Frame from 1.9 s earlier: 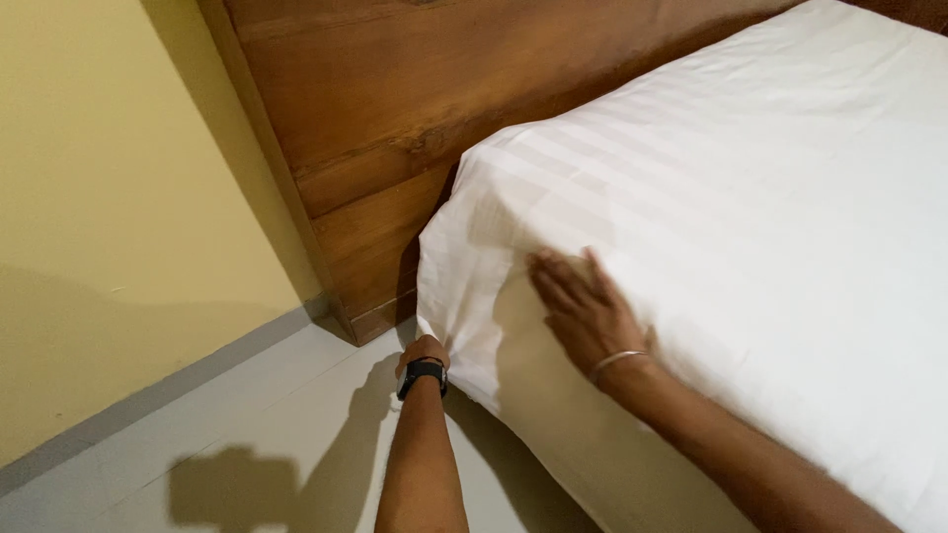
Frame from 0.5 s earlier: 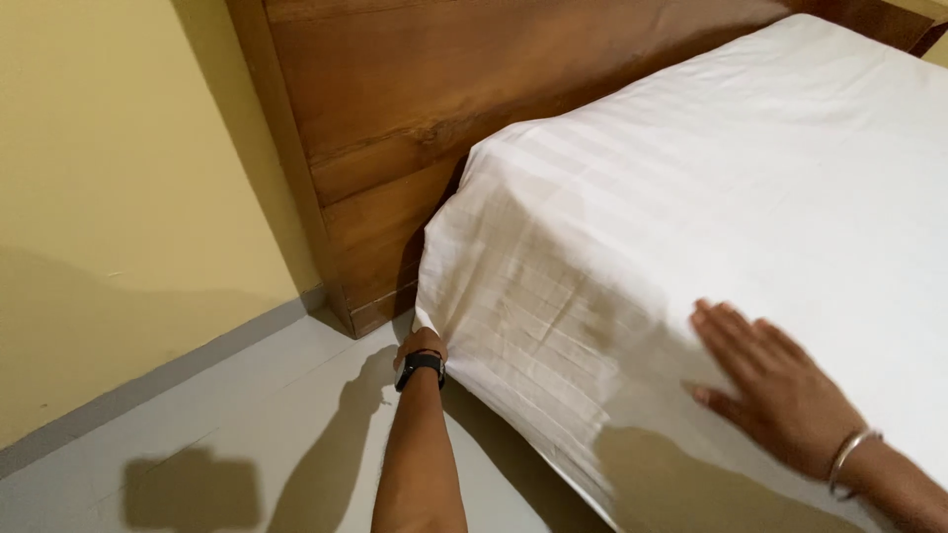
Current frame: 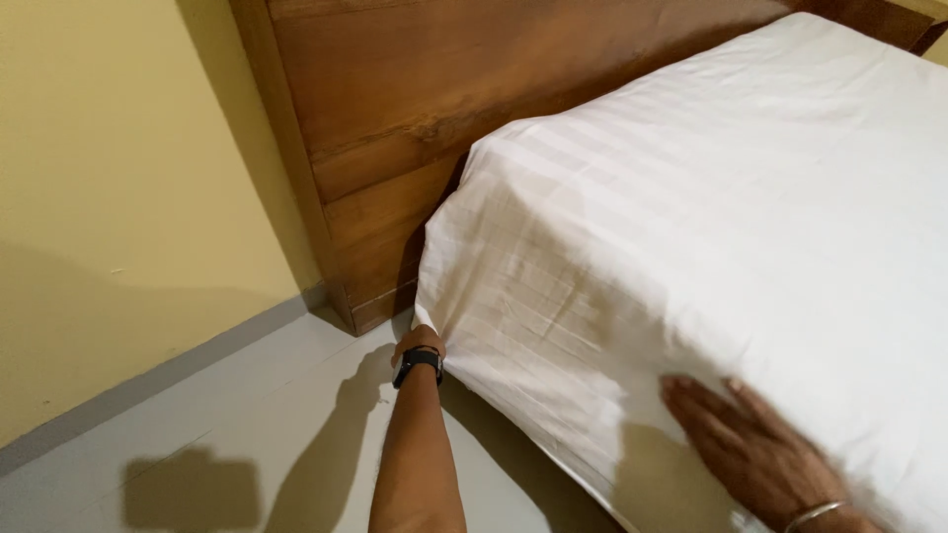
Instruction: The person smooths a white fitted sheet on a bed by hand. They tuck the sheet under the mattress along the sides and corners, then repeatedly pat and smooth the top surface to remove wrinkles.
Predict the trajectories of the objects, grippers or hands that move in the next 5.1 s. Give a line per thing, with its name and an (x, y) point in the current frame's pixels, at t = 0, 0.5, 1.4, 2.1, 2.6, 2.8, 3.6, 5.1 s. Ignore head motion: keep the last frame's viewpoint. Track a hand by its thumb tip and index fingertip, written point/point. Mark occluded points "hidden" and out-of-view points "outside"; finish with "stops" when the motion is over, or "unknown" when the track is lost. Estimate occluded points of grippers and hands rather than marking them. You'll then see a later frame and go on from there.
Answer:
white striped bed sheet: (711, 266) (708, 267) (709, 259) (709, 257) (716, 245) (731, 247) (826, 247) outside
left hand: (429, 347)/(427, 347) (433, 347)/(428, 348) (436, 350)/(435, 351) (626, 204)/(616, 168) (689, 279)/(679, 243) (694, 280)/(684, 242) (778, 271)/(751, 239) (920, 274)/(909, 264)
right hand: (709, 457)/(660, 412) (611, 401)/(581, 352) (676, 484)/(685, 425) (586, 437)/(573, 380) (803, 386)/(819, 330) (774, 321)/(791, 275) (947, 358)/(938, 319) (937, 324)/(943, 297)

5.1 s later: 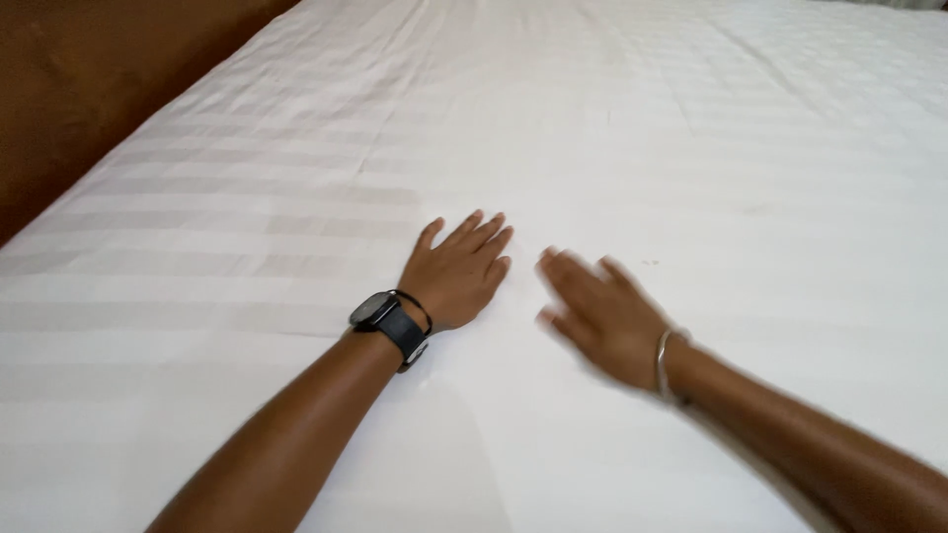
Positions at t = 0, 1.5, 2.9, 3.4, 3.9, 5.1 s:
white striped bed sheet: (533, 200) (522, 210) (422, 228) (413, 230) (450, 251) (651, 237)
left hand: (505, 261)/(504, 235) (479, 246)/(483, 219) (323, 277)/(331, 241) (280, 255)/(268, 226) (434, 478)/(451, 385) (761, 443)/(756, 375)
right hand: (542, 318)/(541, 266) (512, 365)/(483, 310) (336, 389)/(311, 326) (433, 274)/(436, 224) outside (840, 502)/(839, 422)

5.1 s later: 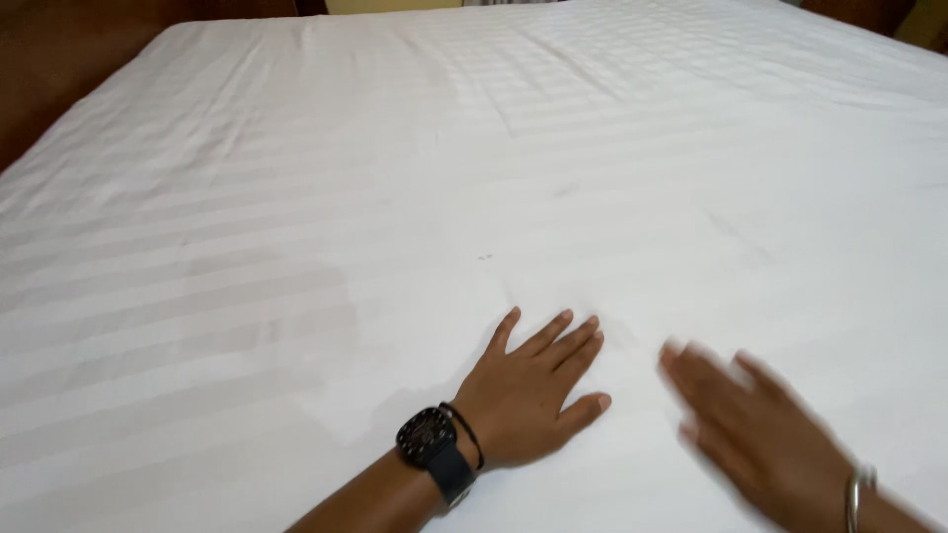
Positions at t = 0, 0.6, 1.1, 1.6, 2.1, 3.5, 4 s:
white striped bed sheet: (489, 237) (515, 238) (511, 244) (451, 262) (373, 270) (507, 255) (575, 262)
left hand: (601, 396)/(598, 337) (700, 492)/(698, 416) (723, 335)/(726, 292) (367, 258)/(357, 225) (327, 266)/(323, 239) (302, 288)/(294, 254) (312, 293)/(298, 257)
right hand: (686, 427)/(671, 359) (751, 293)/(751, 254) (860, 358)/(872, 320) (778, 394)/(756, 351) (425, 278)/(447, 240) (520, 399)/(489, 341) (698, 240)/(710, 209)

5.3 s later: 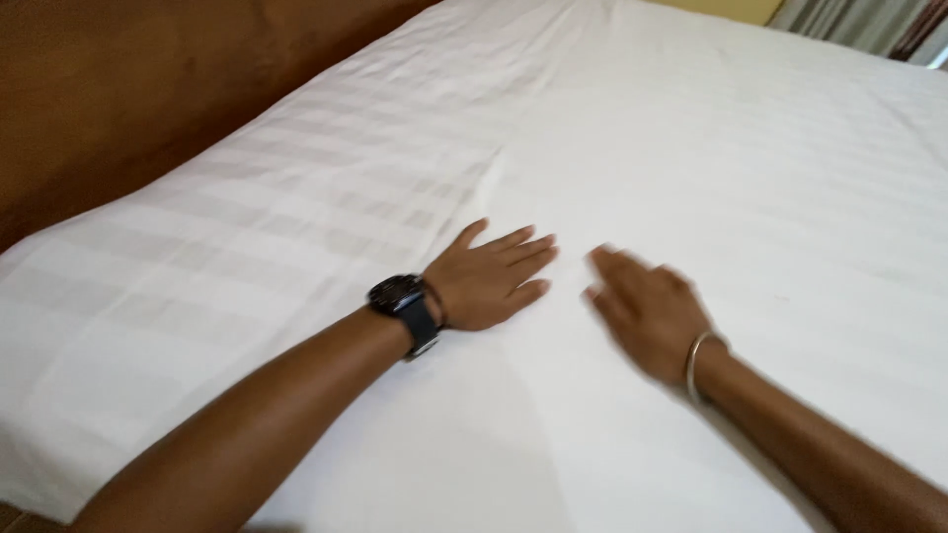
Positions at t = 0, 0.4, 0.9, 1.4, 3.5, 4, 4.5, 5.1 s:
white striped bed sheet: (578, 230) (516, 282) (438, 276) (487, 262) (561, 236) (604, 241) (645, 255) (733, 253)
left hand: (546, 284)/(551, 250) (478, 215)/(470, 186) (378, 204)/(374, 170) (343, 181)/(333, 157) (326, 416)/(301, 350) (503, 381)/(505, 321) (505, 494)/(538, 461) (728, 409)/(721, 357)
right hand: (585, 292)/(592, 259) (515, 232)/(541, 206) (434, 213)/(468, 184) (338, 255)/(345, 212) unknown

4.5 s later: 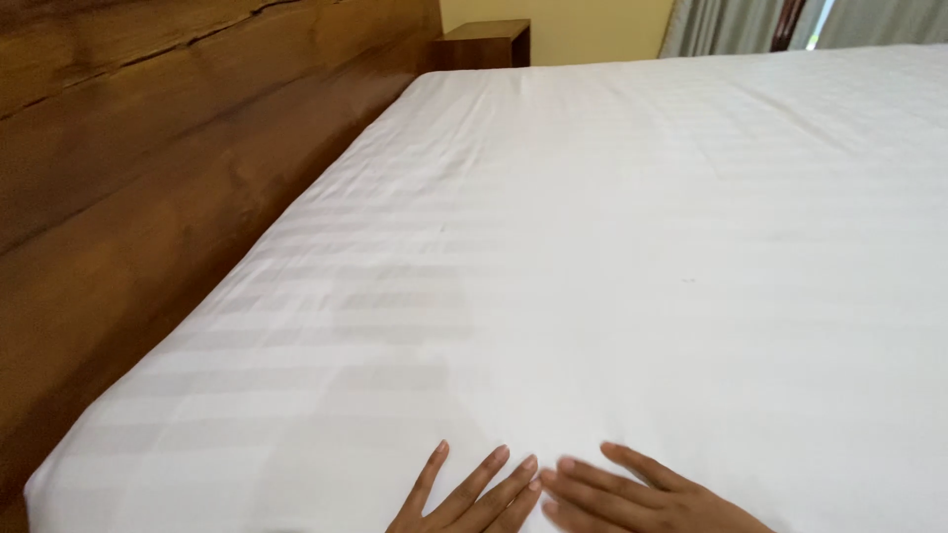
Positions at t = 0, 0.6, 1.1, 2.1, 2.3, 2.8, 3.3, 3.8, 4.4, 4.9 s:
white striped bed sheet: (578, 266) (658, 243) (784, 244) (816, 282) (816, 280) (866, 292) (869, 316) (823, 311) (838, 281) (836, 288)
left hand: (515, 526)/(537, 483) (694, 384)/(681, 339) (808, 499)/(785, 416) outside outside outside outside/(927, 302) outside outside outside
right hand: outside/(551, 495) (728, 365)/(706, 323) (827, 491)/(804, 405) outside outside outside outside outside outside outside

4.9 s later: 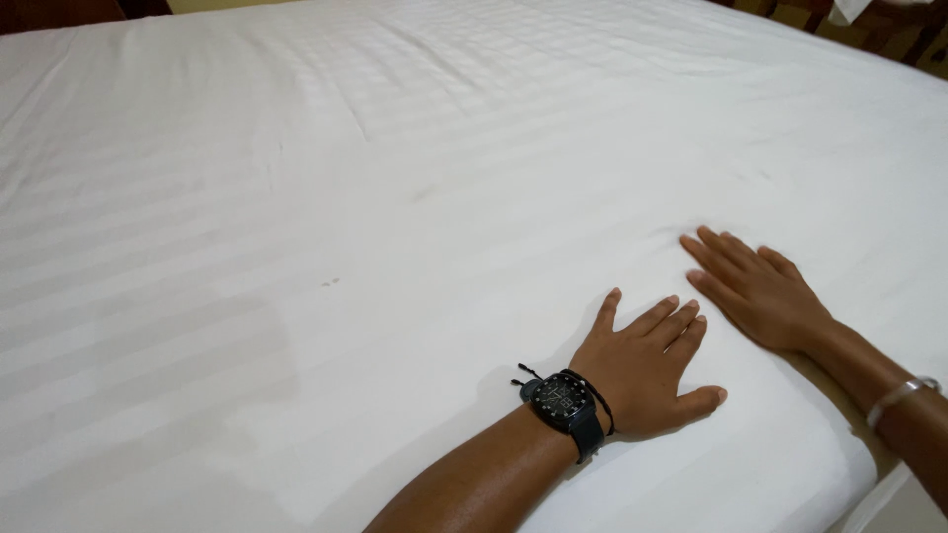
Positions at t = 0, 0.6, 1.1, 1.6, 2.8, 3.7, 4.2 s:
white striped bed sheet: (467, 244) (454, 247) (477, 258) (496, 247) (484, 243) (483, 239) (464, 228)
left hand: (713, 395)/(698, 324) (744, 422)/(718, 305) (746, 455)/(724, 331) (750, 430)/(725, 331) (734, 379)/(728, 331) (742, 378)/(736, 329) (756, 407)/(736, 333)
right hand: (705, 293)/(687, 252) (712, 338)/(706, 294) (777, 379)/(761, 323) (819, 359)/(835, 317) (916, 398)/(896, 378) (757, 496)/(746, 474) (793, 362)/(776, 320)

